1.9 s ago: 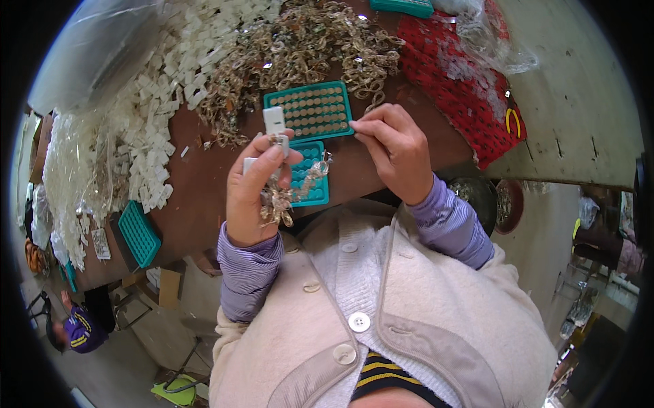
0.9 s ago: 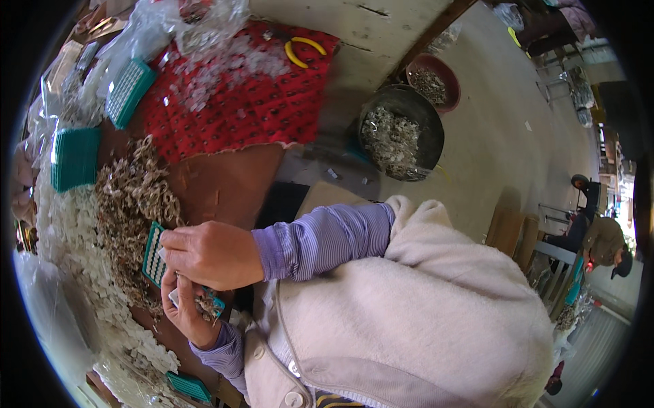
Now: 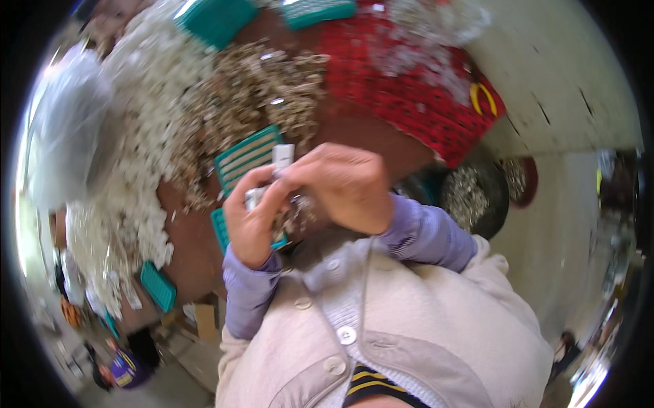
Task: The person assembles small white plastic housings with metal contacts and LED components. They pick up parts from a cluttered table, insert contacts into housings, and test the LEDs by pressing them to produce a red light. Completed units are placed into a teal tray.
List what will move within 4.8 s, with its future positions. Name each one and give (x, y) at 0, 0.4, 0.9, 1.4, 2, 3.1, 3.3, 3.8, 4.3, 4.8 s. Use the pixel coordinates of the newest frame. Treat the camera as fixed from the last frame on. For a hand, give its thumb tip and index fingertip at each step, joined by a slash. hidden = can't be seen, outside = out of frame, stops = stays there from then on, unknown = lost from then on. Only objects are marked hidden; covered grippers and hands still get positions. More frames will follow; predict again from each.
white battery housing with LED wire string: (283, 159) (277, 176) (294, 168) (312, 149) (313, 172) (310, 175) (315, 180) (267, 168) (272, 185) (277, 200)
white battery housing with coiled wire: (253, 198) (247, 200) (269, 193) (279, 170) (276, 193) (276, 192) (280, 197) (241, 199) (290, 246) (233, 240)
small clear plastic tab: hidden hidden hidden hidden (329, 150) (319, 174) hidden hidden hidden hidden
left hand: (281, 186)/(281, 174) (271, 187)/(278, 170) (291, 173)/(296, 167) (293, 152)/(303, 134) (304, 177)/(314, 155) (297, 173)/(310, 159) (309, 182)/(316, 171) (260, 177)/(262, 160) (306, 222)/(293, 203) (253, 212)/(242, 202)
right hand: (301, 181)/(291, 173) (285, 163)/(284, 157) (305, 181)/(312, 174) (422, 107)/(427, 103) (335, 145)/(332, 144) (325, 172)/(330, 170) (328, 180)/(335, 181) (336, 184)/(318, 166) (339, 178)/(291, 186) (293, 235)/(286, 181)

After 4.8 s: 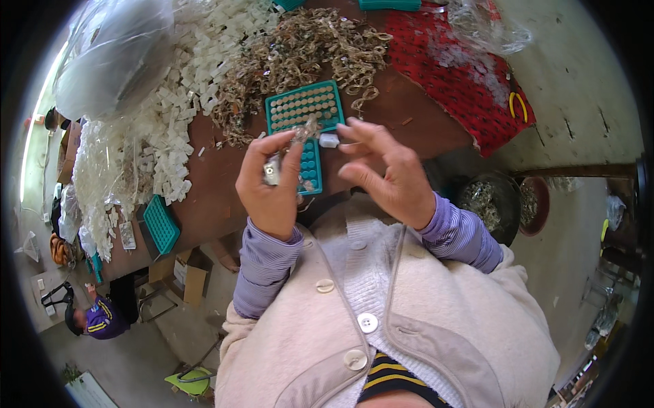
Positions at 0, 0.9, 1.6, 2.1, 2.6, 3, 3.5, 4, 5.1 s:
white battery housing with LED wire string: (328, 141) hidden (320, 154) (338, 153) (337, 152) (332, 155) (337, 159) hidden (326, 158)
white battery housing with coiled wire: (272, 171) (274, 162) (192, 150) (189, 158) (277, 142) (271, 151) (273, 152) (272, 155) (268, 160)
white hinged plastic housing: hidden hidden hidden hidden (315, 120) (288, 128) (295, 128) (293, 137) (286, 129)
left hand: (300, 147)/(293, 135) (295, 145)/(282, 128) (206, 142)/(194, 142) (194, 152)/(185, 154) (304, 141)/(304, 128) (295, 140)/(289, 130) (306, 146)/(288, 135) (303, 157)/(286, 144) (290, 145)/(294, 137)
right hand: (341, 171)/(341, 125) (312, 147)/(313, 139) (311, 137)/(306, 135) (331, 125)/(325, 120) (325, 128)/(330, 123) (314, 130)/(318, 127) (322, 136)/(325, 137) (312, 154)/(311, 151) (340, 127)/(338, 118)

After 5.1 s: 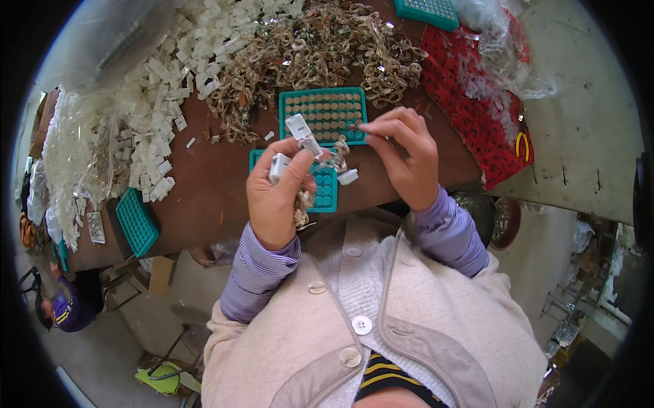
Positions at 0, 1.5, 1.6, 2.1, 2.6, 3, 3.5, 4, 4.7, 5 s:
white battery housing with LED wire string: (347, 176) hidden (347, 175) (351, 176) (370, 175) (367, 177) (397, 165) (374, 184) (401, 171) (417, 158)
white battery housing with coiled wire: (279, 168) (324, 166) (310, 158) (315, 155) (338, 156) (333, 157) (348, 138) (336, 144) (366, 135) (382, 137)
white hinged plastic housing: (305, 136) (360, 140) (343, 130) (352, 130) (373, 136) (380, 145) (390, 132) (377, 142) (391, 133) (409, 137)
left hand: (310, 156)/(312, 145) (355, 165)/(353, 147) (339, 152)/(340, 141) (350, 151)/(345, 133) (368, 153)/(369, 141) (361, 156)/(368, 143) (379, 140)/(380, 129) (358, 137)/(369, 133) (388, 130)/(391, 126) (405, 139)/(408, 127)
right hand: (366, 143)/(367, 135) (376, 158)/(365, 145) (375, 140)/(368, 124) (365, 139)/(372, 130) (393, 147)/(395, 131) (388, 144)/(395, 137) (401, 150)/(411, 147) (394, 146)/(396, 135) (450, 133)/(456, 121) (460, 97)/(465, 96)

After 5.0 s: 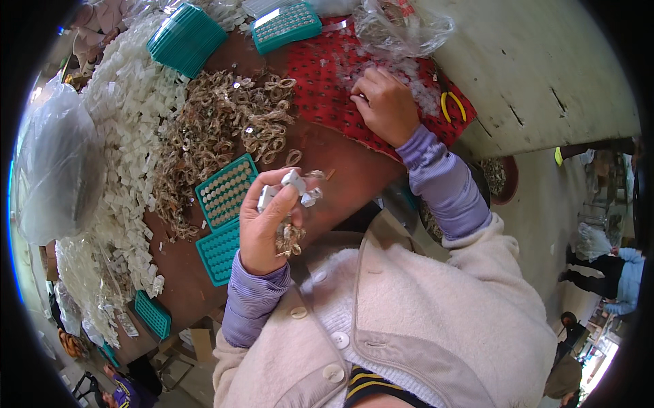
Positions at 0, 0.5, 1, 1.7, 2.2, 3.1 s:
white battery housing with LED wire string: (311, 198) (316, 206) (328, 209) (317, 202) (310, 198) (311, 219)
white battery housing with coiled wire: (267, 198) (270, 208) (283, 210) (300, 197) (289, 201) (271, 207)
white hinged plastic housing: (293, 183) (297, 192) (311, 195) (332, 182) (284, 179) (303, 198)
small clear plastic tab: hidden (382, 113) (395, 116) (346, 166) hidden hidden
left hand: (287, 189)/(291, 173) (287, 196)/(297, 177) (305, 199)/(310, 182) (332, 192)/(330, 169) (282, 203)/(277, 164) (292, 200)/(297, 195)
right hand: (355, 96)/(359, 92) (394, 109)/(398, 108) (394, 116)/(400, 109) (356, 160)/(359, 149) (325, 184)/(332, 178) (319, 204)/(321, 197)

